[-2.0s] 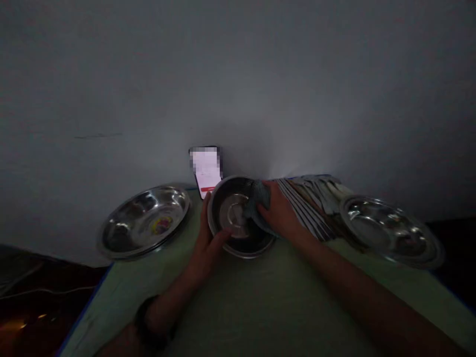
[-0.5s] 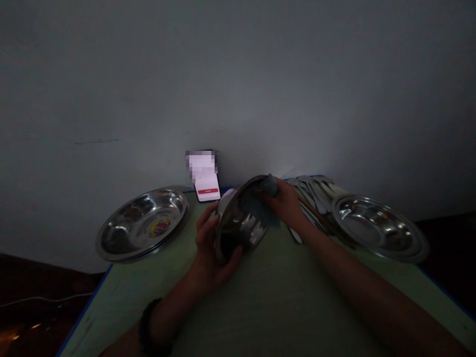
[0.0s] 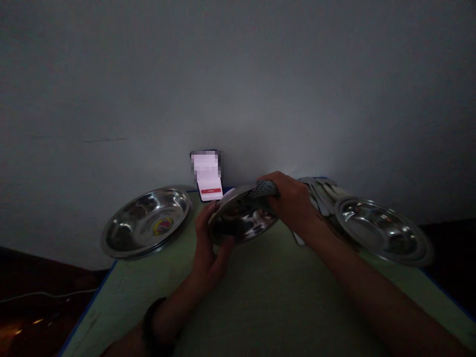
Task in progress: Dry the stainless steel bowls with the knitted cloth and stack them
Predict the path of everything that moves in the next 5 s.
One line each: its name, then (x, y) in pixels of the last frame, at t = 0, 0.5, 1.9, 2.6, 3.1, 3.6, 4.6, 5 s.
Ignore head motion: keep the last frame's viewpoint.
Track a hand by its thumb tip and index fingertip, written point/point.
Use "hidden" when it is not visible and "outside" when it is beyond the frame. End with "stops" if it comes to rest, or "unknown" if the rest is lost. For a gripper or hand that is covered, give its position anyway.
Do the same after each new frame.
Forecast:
blue-green knitted cloth: (264, 189) (262, 193) (262, 192) (265, 193) (258, 195) (249, 223) (250, 232) (257, 239)
left hand: (233, 239)/(214, 208) (228, 220)/(226, 205) (225, 219)/(219, 202) (223, 226)/(217, 205) (229, 226)/(218, 201) (219, 216)/(219, 200) (221, 218)/(211, 200) (219, 217)/(213, 203)
right hand: (269, 187)/(259, 185) (267, 189)/(264, 184) (267, 190)/(252, 183) (268, 189)/(261, 182) (262, 204)/(258, 180) (235, 245)/(242, 220) (259, 228)/(272, 200) (270, 226)/(267, 221)

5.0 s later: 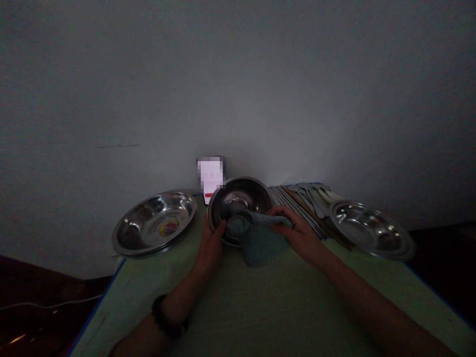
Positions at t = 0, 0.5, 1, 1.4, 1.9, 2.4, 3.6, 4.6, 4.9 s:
stainless steel bowl: (241, 211) (242, 214) (248, 215) (247, 216) (238, 219) (248, 211) stops
blue-green knitted cloth: (260, 237) (265, 228) (257, 234) (252, 240) (245, 241) (256, 228) stops
left hand: (224, 218)/(217, 206) (225, 218)/(219, 206) (228, 218)/(223, 206) (231, 221)/(222, 206) (242, 190)/(249, 190) (227, 202)/(228, 192) (227, 196)/(227, 197) (217, 193)/(226, 198) (231, 186)/(232, 183)
right hand: (271, 224)/(268, 220) (276, 218)/(279, 203) (249, 256)/(248, 231) (243, 262)/(240, 238) (238, 263)/(234, 238) (244, 249)/(246, 224) (248, 245)/(245, 226) (247, 245)/(242, 226) (246, 245)/(242, 228)

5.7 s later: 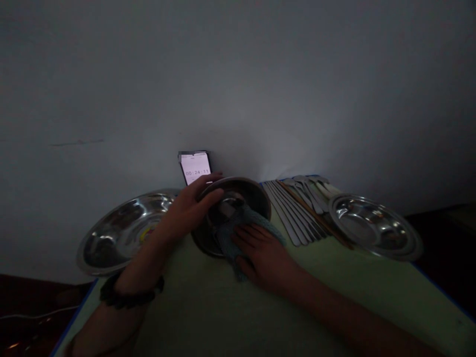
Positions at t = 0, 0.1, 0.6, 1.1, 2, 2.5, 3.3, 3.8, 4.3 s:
stainless steel bowl: (231, 217) (232, 218) (241, 211) (234, 217) (230, 221) (231, 221) (238, 217) (240, 215) (235, 221)
blue-green knitted cloth: (241, 233) (241, 235) (248, 227) (244, 233) (246, 231) (245, 230) (250, 228) (249, 229) (244, 238)
left hand: (224, 192)/(225, 179) (227, 195)/(228, 183) (220, 204)/(217, 195) (223, 191)/(233, 180) (217, 190)/(231, 180) (197, 178)/(213, 189) (203, 189)/(211, 176) (217, 208)/(224, 185) (203, 189)/(209, 179)
right hand: (237, 259)/(230, 237) (236, 261)/(229, 238) (240, 253)/(238, 228) (239, 263)/(231, 237) (235, 262)/(231, 237) (236, 259)/(234, 234) (236, 259)/(237, 233) (234, 267)/(234, 232) (234, 264)/(228, 241)

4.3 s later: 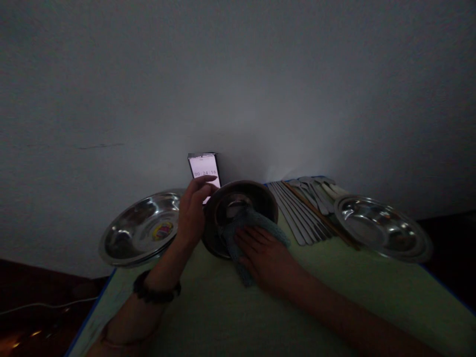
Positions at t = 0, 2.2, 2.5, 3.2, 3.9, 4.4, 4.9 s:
blue-green knitted cloth: (249, 236) (240, 241) (236, 234) (233, 231) (261, 232) (247, 210) (232, 228)
left hand: (211, 187)/(217, 178) (210, 223)/(226, 217) stops
right hand: (239, 260)/(233, 238) (235, 266)/(227, 239) (222, 264)/(217, 234) (216, 253)/(211, 228) (253, 259)/(247, 237) (219, 229)/(221, 205) (231, 235)/(224, 239)

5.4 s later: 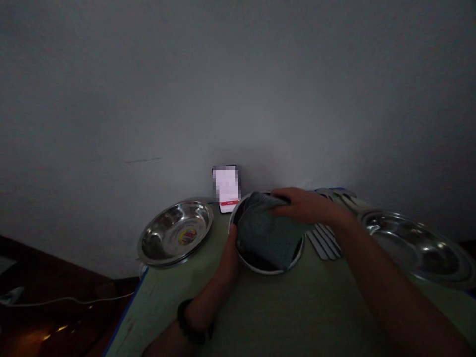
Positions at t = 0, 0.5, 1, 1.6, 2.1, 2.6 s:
stainless steel bowl: (266, 234) (271, 234) (272, 241) stops
blue-green knitted cloth: (269, 231) (302, 157) (259, 207) (263, 205) (281, 209) (290, 209)
left hand: (233, 221)/(248, 218) (241, 218)/(251, 218) (249, 225)/(252, 221) (254, 240)/(254, 229) (255, 238)/(250, 224) (255, 238)/(252, 228)
right hand: (272, 212)/(268, 211) (300, 171)/(303, 166) (270, 213)/(262, 200) (267, 209)/(266, 202) (283, 198)/(284, 203) (291, 207)/(287, 200)

